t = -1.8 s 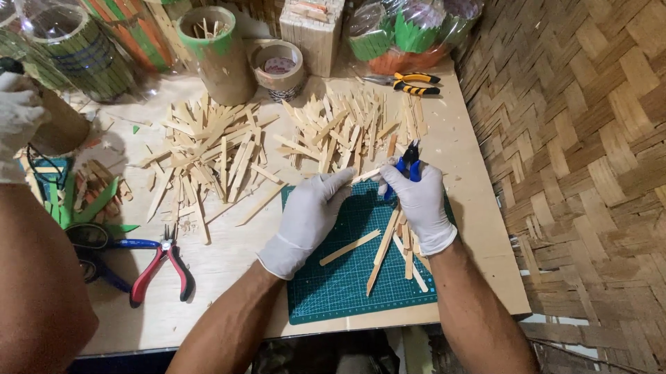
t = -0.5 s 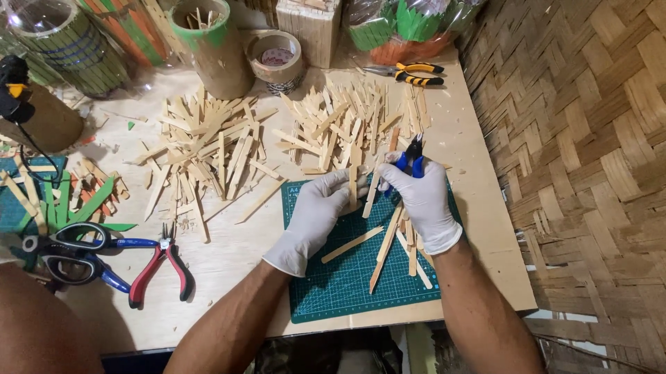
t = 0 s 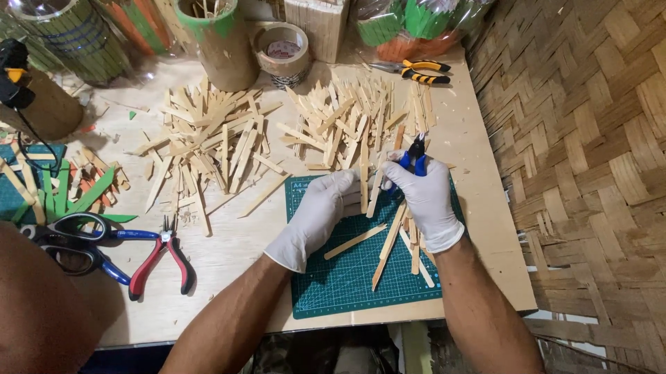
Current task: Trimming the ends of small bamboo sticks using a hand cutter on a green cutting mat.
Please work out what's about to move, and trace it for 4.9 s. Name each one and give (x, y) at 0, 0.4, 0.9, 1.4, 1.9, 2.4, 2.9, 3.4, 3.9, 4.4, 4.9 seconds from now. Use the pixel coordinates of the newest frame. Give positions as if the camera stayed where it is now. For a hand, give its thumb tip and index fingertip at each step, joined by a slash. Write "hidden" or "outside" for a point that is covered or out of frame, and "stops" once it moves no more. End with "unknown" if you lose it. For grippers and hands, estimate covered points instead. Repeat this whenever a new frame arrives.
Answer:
blue-handled hand cutter: (414, 157) (414, 157) (413, 157) (420, 156) (441, 151) (397, 118) (402, 181) (449, 247) (449, 230) (466, 238) (440, 230)
pale pointed bamboo stick: (364, 179) (368, 182) (369, 183) (366, 183) (356, 180) (307, 151) (352, 178) (386, 216) (395, 232) (375, 208) (385, 226)
pale trimmed bamboo stick: (375, 191) (376, 193) (375, 193) (386, 192) (396, 166) (366, 126) (422, 152) stops
tan flat bamboo stick: (392, 231) (392, 231) (392, 231) (392, 231) (392, 231) (392, 231) (392, 231) (392, 231) (392, 231) (392, 231) (387, 251)
left hand: (357, 171)/(371, 174) (349, 154)/(379, 179) (371, 177)/(381, 186) (372, 192)/(376, 175) (350, 168)/(364, 168) (303, 136)/(306, 133) (354, 168)/(354, 167) (385, 241)/(377, 229) (390, 244)/(387, 232) (380, 228)/(383, 218) (395, 247)/(391, 252)
right hand: (380, 165)/(387, 159) (379, 164)/(386, 160) (378, 165)/(385, 162) (389, 163)/(396, 158) (409, 152)/(422, 147) (370, 125)/(376, 124) (371, 189)/(373, 183) (423, 252)/(436, 246) (432, 241)/(435, 237) (440, 242)/(444, 246) (411, 229)/(413, 235)

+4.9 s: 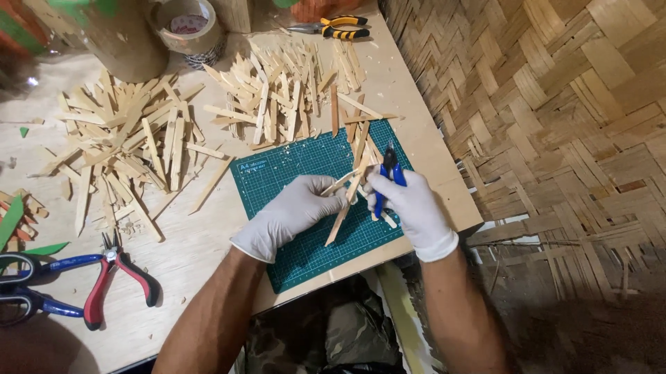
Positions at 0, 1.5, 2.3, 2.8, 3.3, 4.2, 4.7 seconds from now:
blue-handled hand cutter: (389, 171) hidden hidden (457, 238) (428, 215) (330, 193) (363, 136)
pale pointed bamboo stick: (339, 183) (286, 146) (350, 195) (348, 202) (360, 242) (248, 141) (249, 133)
tan flat bamboo stick: (347, 206) (327, 184) (327, 184) (327, 184) (327, 184) (312, 198) (338, 157)
left hand: (353, 199)/(351, 206) (311, 146)/(305, 153) (346, 203)/(335, 196) (360, 226)/(364, 223) (362, 254)/(364, 244) (275, 172)/(281, 162) (280, 135)/(285, 139)
right hand: (363, 178)/(366, 183) (427, 231)/(434, 230) outside (410, 241)/(416, 226) (386, 221)/(396, 213) (324, 187)/(323, 180) (332, 152)/(339, 145)

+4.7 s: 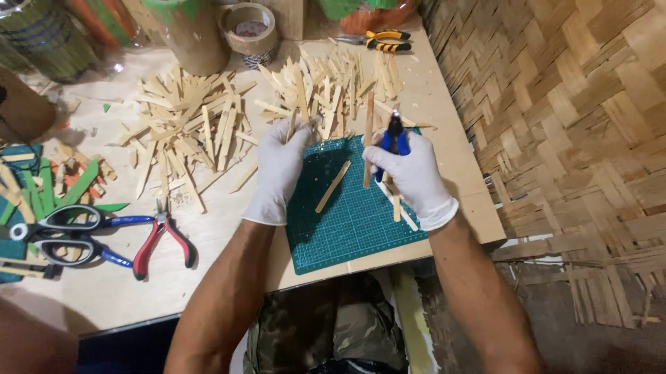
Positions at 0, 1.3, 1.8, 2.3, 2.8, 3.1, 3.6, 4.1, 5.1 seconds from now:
blue-handled hand cutter: (393, 137) (375, 100) (383, 107) (364, 132) (362, 131) (361, 133) (362, 129) stops
pale pointed bamboo stick: (292, 123) (332, 152) (315, 144) (325, 139) (330, 135) (331, 137) (335, 137) (336, 129) (334, 130)
tan flat bamboo stick: (367, 156) (352, 137) (343, 144) (333, 144) (333, 143) (333, 144) (336, 141) (338, 132) (336, 133)
left hand: (319, 127)/(323, 131) (354, 156)/(353, 154) (314, 125)/(326, 129) (334, 139)/(328, 131) (332, 140)/(332, 130) (332, 142)/(335, 132) (331, 141)/(343, 127) (336, 143)/(344, 132) (340, 143)/(347, 136)
right hand: (363, 149)/(371, 143) (347, 117)/(357, 117) (345, 114)/(359, 103) (334, 133)/(341, 124) (336, 133)/(344, 126) (333, 136)/(341, 128) (336, 132)/(345, 127) (331, 132)/(341, 129) (331, 129)/(333, 119)

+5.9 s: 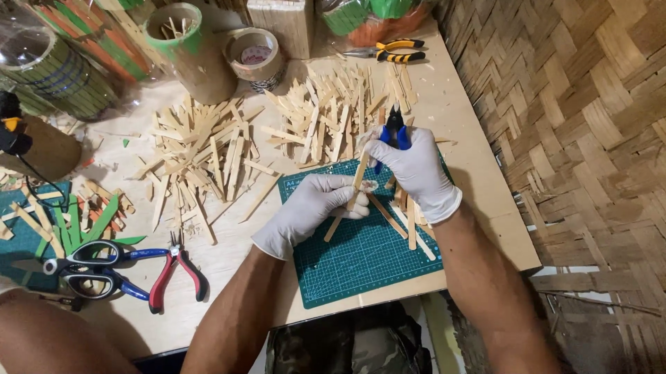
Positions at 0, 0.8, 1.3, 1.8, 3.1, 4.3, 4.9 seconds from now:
blue-handled hand cutter: (393, 130) (393, 134) (387, 133) (384, 133) (355, 167) (352, 172) (349, 172)
pale pointed bamboo stick: (358, 179) (359, 184) (353, 164) (354, 162) (329, 145) stops
tan flat bamboo stick: (359, 177) (360, 184) (354, 164) (355, 162) (330, 144) stops
left hand: (358, 190)/(369, 186) (356, 182)/(371, 198) (348, 170)/(357, 175) (344, 174)/(354, 180) (329, 153)/(338, 146) (324, 159)/(337, 159) (322, 162)/(335, 162)
right hand: (362, 136)/(376, 149) (355, 148)/(362, 155) (352, 144)/(360, 138) (348, 147)/(357, 139) (345, 164)/(349, 174) (347, 174)/(346, 169) (344, 174)/(347, 172)

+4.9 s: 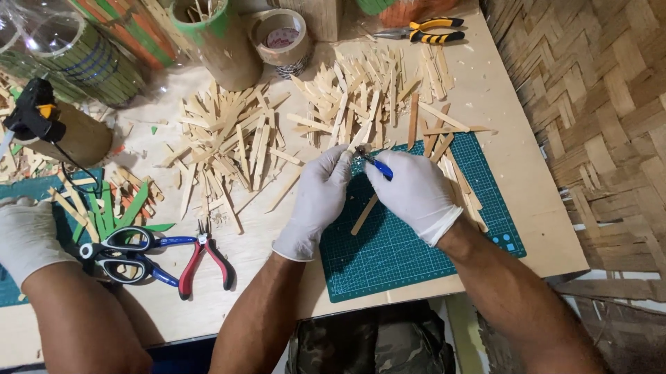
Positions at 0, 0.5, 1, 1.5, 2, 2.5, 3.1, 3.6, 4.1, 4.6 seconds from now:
blue-handled hand cutter: (377, 164) (371, 164) (370, 163) (387, 157) (386, 161) (388, 162) (390, 162) (391, 165) (416, 132) (423, 116)
pale pointed bamboo stick: (359, 138) (354, 141) (353, 141) (357, 138) (364, 146) (365, 151) (366, 151) (369, 153) (366, 141) (375, 143)
tan flat bamboo stick: (360, 138) (355, 141) (354, 141) (358, 138) (365, 146) (366, 151) (367, 151) (370, 153) (367, 141) (376, 143)
right hand: (372, 167)/(374, 163) (366, 162)/(379, 172) (366, 162)/(380, 171) (375, 156)/(383, 158) (373, 161)/(376, 157) (374, 161)/(380, 160) (375, 164)/(397, 168) (378, 166)/(403, 170) (386, 140)/(391, 148) (389, 123)/(394, 135)

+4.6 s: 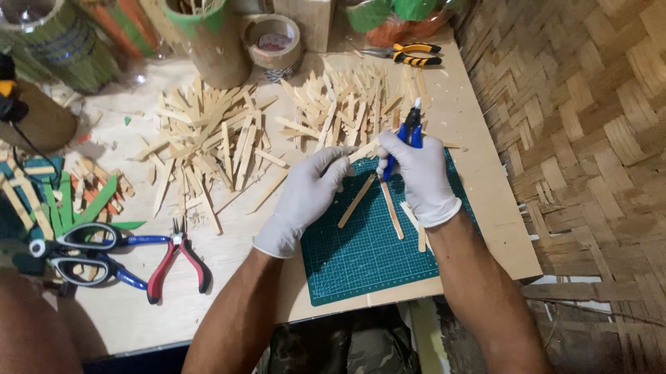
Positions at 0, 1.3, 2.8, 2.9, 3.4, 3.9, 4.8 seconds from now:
blue-handled hand cutter: (409, 130) (419, 132) (362, 170) (362, 171) (358, 170) (362, 168) (365, 167)
pale pointed bamboo stick: (363, 152) (369, 159) (355, 129) (356, 129) (354, 130) (359, 130) (361, 132)
tan flat bamboo stick: (364, 152) (370, 159) (356, 129) (357, 129) (355, 130) (360, 130) (362, 132)
left hand: (351, 159)/(355, 156) (358, 176)/(358, 174) (339, 155)/(342, 154) (340, 156)/(343, 156) (339, 157)/(343, 156) (336, 155)/(340, 153) (330, 155)/(336, 158)
right hand: (377, 134)/(381, 145) (386, 133)/(394, 147) (356, 171)/(356, 170) (357, 169)/(357, 169) (349, 168)/(361, 176) (350, 167)/(358, 167) (356, 172)/(358, 161)

